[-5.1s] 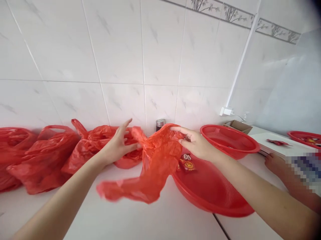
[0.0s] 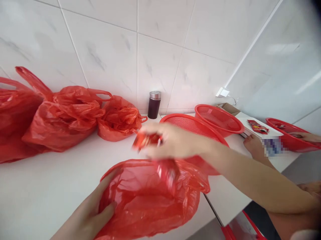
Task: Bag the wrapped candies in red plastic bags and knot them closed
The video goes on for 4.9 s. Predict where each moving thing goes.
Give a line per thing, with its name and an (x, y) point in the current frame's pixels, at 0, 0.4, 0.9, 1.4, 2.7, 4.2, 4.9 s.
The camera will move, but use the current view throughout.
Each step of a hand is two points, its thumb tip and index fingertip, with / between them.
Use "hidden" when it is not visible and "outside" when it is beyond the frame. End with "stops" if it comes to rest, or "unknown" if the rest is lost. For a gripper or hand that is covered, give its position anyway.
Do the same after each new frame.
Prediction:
red plastic bag: (150, 200) outside hidden hidden hidden (110, 169) (100, 176)
bunch of wrapped candies: (153, 147) (129, 196) hidden hidden hidden hidden hidden
left hand: (114, 196)/(119, 168) (101, 220)/(119, 181) unknown
right hand: (143, 153)/(137, 150) (139, 205)/(130, 192) (187, 158)/(178, 164) (181, 112)/(169, 113) (124, 135)/(114, 132) (134, 148)/(135, 148) (130, 148)/(137, 149)

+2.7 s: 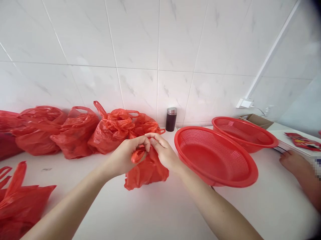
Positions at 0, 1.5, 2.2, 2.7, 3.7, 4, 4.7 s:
red plastic bag: (146, 171) (140, 163) (136, 163) (132, 173) (119, 176) (30, 233) (12, 216)
left hand: (144, 155)/(147, 154) (123, 166)/(130, 158) (124, 161)/(127, 165) (97, 187)/(105, 190) (121, 163)/(116, 169) (54, 192)/(37, 200) (70, 214)/(71, 208)
right hand: (151, 137)/(144, 136) (154, 154)/(155, 154) (152, 152)/(157, 155) (153, 146)/(159, 148) (154, 142)/(155, 137) (139, 167)/(138, 164) (143, 167)/(141, 166)

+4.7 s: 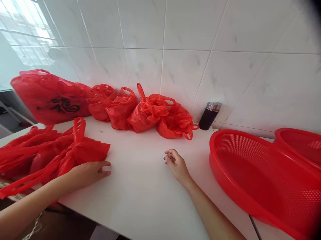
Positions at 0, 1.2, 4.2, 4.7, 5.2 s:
red plastic bag: (80, 155) (101, 158) stops
red plastic bag: hidden (198, 115) hidden (161, 192) (146, 193)
red plastic colander: (301, 147) (301, 147) (231, 165) (235, 161) (235, 161)
left hand: (109, 169)/(110, 164) (176, 118)/(169, 106) unknown
right hand: (168, 156)/(166, 154) (241, 100)/(229, 96) (284, 229)/(280, 212) (175, 199)/(165, 191) (173, 198)/(169, 185)

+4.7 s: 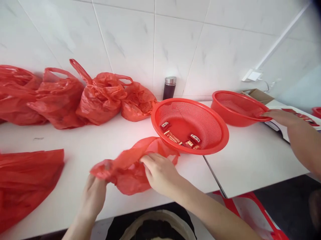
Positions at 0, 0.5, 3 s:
red plastic bag: (135, 168) (123, 176) (161, 161)
bunch of wrapped candies: (181, 138) (181, 138) (182, 121)
left hand: (114, 164)/(117, 165) (96, 183)/(98, 174) (136, 155)/(138, 147)
right hand: (148, 167)/(139, 166) (148, 168)/(143, 160) (175, 108)/(173, 107)

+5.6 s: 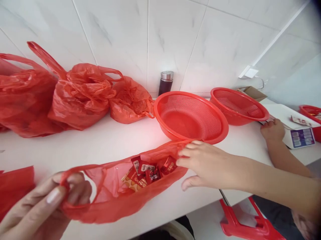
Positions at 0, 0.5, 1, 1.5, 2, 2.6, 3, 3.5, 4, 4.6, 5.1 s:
red plastic bag: (125, 190) hidden (124, 148) (95, 211) (111, 164) (103, 178) (108, 164) (116, 147) (122, 144) (116, 153) (116, 151)
right hand: (184, 185)/(182, 168) (221, 102)/(200, 97) (205, 54)/(188, 28) (119, 105)/(95, 88) (129, 116)/(119, 110) (132, 136)/(133, 145) (129, 132)/(128, 136) (137, 129)/(138, 130) (140, 128)/(141, 127) (146, 126)/(144, 125) (146, 125)/(143, 126)

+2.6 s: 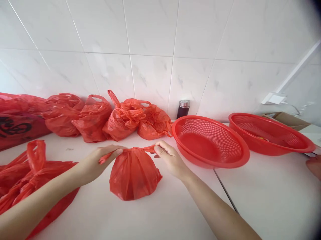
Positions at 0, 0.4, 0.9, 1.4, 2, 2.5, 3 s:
red plastic bag: (134, 173) (135, 167) (139, 157) (144, 155) (139, 162) stops
left hand: (121, 153)/(127, 155) (120, 150)/(123, 157) (134, 147)/(131, 149) (132, 147)/(133, 146) (120, 156)/(120, 164) (113, 154)/(109, 150) (142, 149)/(140, 149)
right hand: (156, 146)/(156, 153) (153, 145)/(150, 148) (157, 144)/(157, 146) (160, 144)/(160, 143) (165, 142)/(163, 142) (165, 142)/(162, 142) (159, 141)/(158, 140)

